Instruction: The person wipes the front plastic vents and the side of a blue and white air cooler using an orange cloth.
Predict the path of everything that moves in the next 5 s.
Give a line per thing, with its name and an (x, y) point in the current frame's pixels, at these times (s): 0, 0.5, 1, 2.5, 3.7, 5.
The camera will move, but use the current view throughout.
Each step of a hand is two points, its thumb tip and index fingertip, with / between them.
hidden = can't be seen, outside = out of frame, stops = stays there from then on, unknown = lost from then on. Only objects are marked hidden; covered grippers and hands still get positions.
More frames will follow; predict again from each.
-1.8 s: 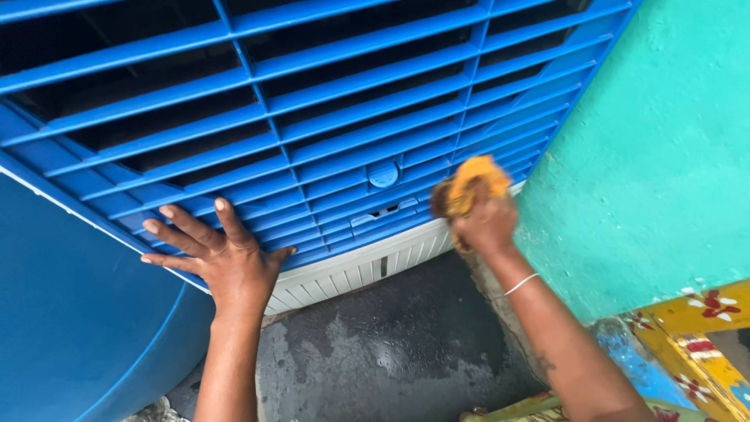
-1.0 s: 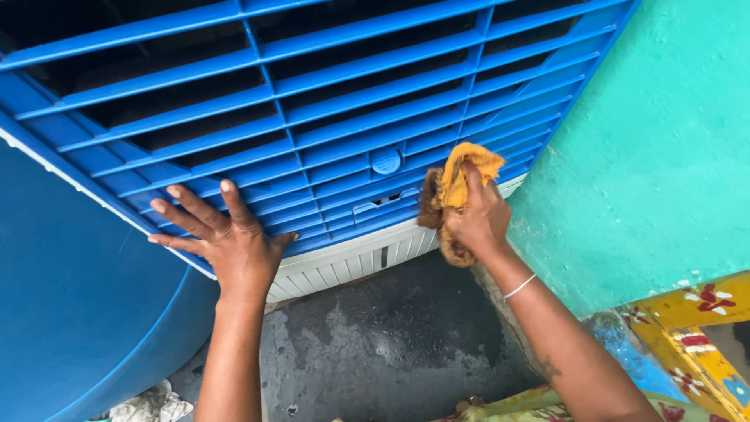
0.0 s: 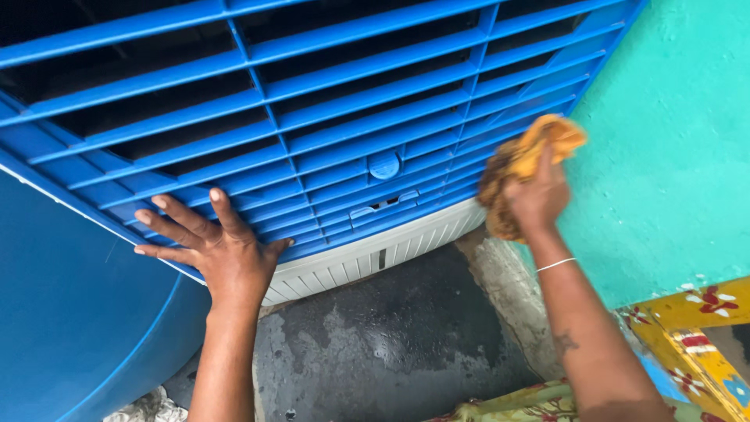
orange and brown cloth: (524, 162) (487, 177) (513, 176) (426, 222) (632, 56) (470, 122)
right hand: (509, 180)/(545, 139) (477, 182)/(504, 150) (500, 187)/(547, 159) (422, 223)/(474, 190) (608, 84)/(684, 44) (453, 152)/(495, 112)

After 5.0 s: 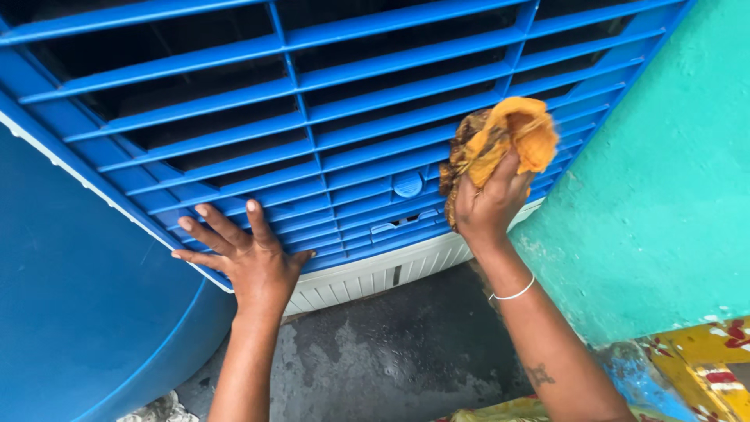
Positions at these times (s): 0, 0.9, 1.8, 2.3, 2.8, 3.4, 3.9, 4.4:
orange and brown cloth: (495, 144) (493, 166) (482, 183) (572, 146) (491, 185) (474, 192) (559, 165) (444, 219)
right hand: (477, 172)/(520, 136) (481, 188)/(517, 153) (478, 196)/(495, 169) (534, 171)/(594, 158) (473, 194)/(492, 168) (461, 211)/(494, 184) (527, 183)/(565, 164) (446, 223)/(458, 202)

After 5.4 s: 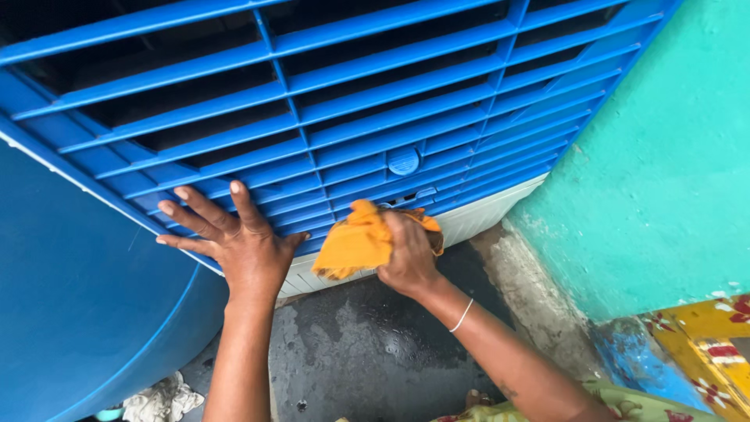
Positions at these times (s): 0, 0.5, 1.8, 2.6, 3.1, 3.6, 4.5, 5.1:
orange and brown cloth: (369, 239) (555, 145) (395, 148) (410, 137) (436, 152) (364, 176) (433, 164) (393, 118)
left hand: (309, 230)/(230, 188) (309, 227)/(235, 183) (299, 244)/(231, 186) (284, 234)/(163, 199) (282, 229)/(167, 192) (285, 234)/(172, 197) (283, 234)/(167, 200) (280, 233)/(162, 200)
right hand: (384, 238)/(396, 211) (521, 171)/(570, 150) (405, 181)/(398, 160) (415, 171)/(415, 143) (441, 187)/(446, 151) (386, 200)/(373, 163) (440, 193)/(432, 140) (398, 149)/(394, 97)

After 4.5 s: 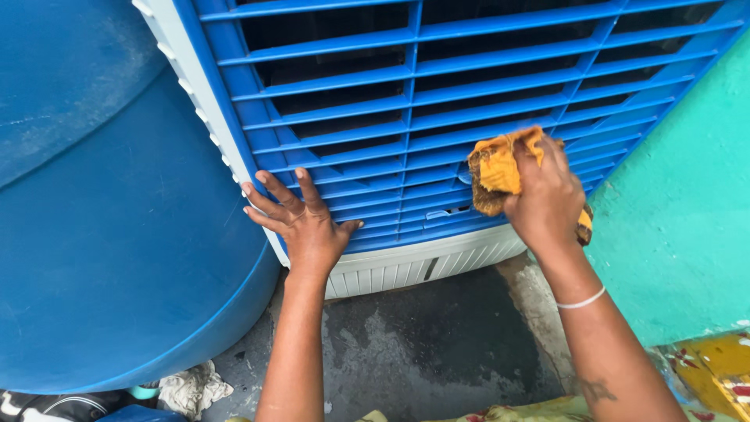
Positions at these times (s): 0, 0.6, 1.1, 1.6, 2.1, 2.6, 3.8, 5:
orange and brown cloth: (509, 168) (487, 125) (521, 125) (435, 144) (517, 144) (453, 163) (608, 102) (616, 103)
right hand: (510, 194)/(512, 147) (485, 152)/(492, 108) (526, 151)/(533, 123) (449, 165)/(449, 133) (513, 178)/(527, 145) (469, 184)/(467, 144) (601, 132)/(614, 99) (612, 133)/(627, 114)

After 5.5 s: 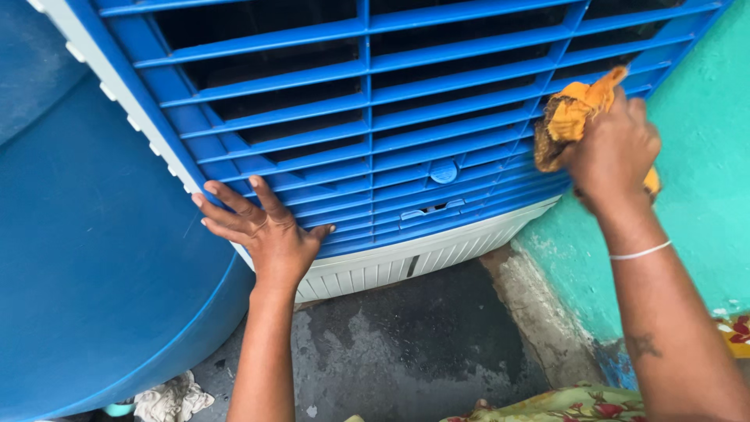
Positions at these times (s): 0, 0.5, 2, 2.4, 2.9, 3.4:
orange and brown cloth: (574, 121) (546, 132) (416, 158) (498, 144) (426, 237) (421, 236)
left hand: (331, 226)/(252, 182) (332, 226)/(253, 185) (328, 227)/(250, 184) (330, 228)/(251, 186) (378, 241)/(295, 192) (434, 250)/(398, 184)
right hand: (568, 152)/(590, 121) (546, 161)/(562, 124) (418, 190)/(433, 159) (495, 171)/(502, 143) (434, 245)/(442, 197) (556, 216)/(552, 185)

